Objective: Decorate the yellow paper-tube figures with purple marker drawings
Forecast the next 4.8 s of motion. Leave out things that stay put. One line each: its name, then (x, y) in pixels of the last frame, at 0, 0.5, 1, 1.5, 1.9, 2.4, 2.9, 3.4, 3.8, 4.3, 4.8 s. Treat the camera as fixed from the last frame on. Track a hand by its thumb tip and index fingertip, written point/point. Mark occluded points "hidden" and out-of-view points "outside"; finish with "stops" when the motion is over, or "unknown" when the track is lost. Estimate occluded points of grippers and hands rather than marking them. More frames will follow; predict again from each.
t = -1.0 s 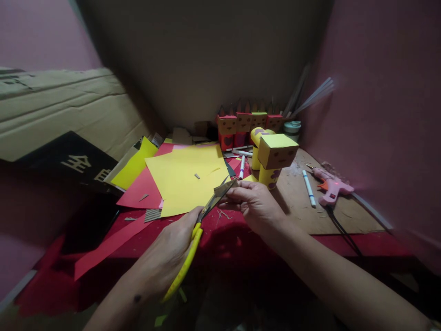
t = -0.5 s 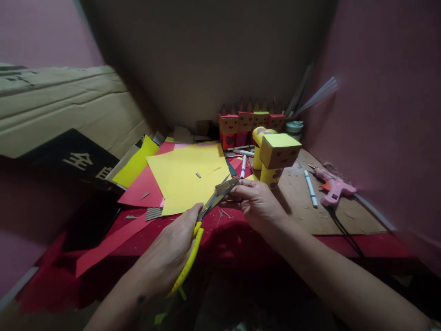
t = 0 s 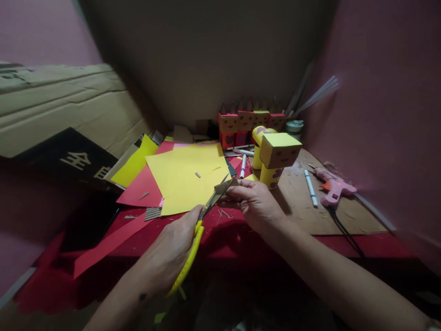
yellow-handled scissors: (200, 222) (200, 223) (194, 223) (178, 194) (199, 178) (207, 171) (200, 184) (203, 193) (203, 195) (203, 198) (192, 174)
small brown cardboard piece: (224, 188) (222, 188) (219, 188) (216, 186) (219, 182) (226, 175) (226, 175) (227, 176) (227, 178) (227, 180) (223, 180)
left hand: (204, 217)/(211, 222) (196, 225)/(204, 228) (191, 228)/(192, 234) (201, 202)/(194, 187) (219, 187)/(213, 176) (227, 178)/(219, 169) (209, 181)/(213, 182) (209, 192)/(211, 198) (205, 195)/(209, 197) (197, 197)/(201, 203) (206, 180)/(202, 179)
right hand: (225, 191)/(222, 187) (224, 192)/(221, 187) (218, 191)/(218, 189) (212, 190)/(215, 189) (214, 188)/(220, 189) (225, 174)/(229, 176) (226, 172)/(230, 175) (225, 175)/(232, 176) stops

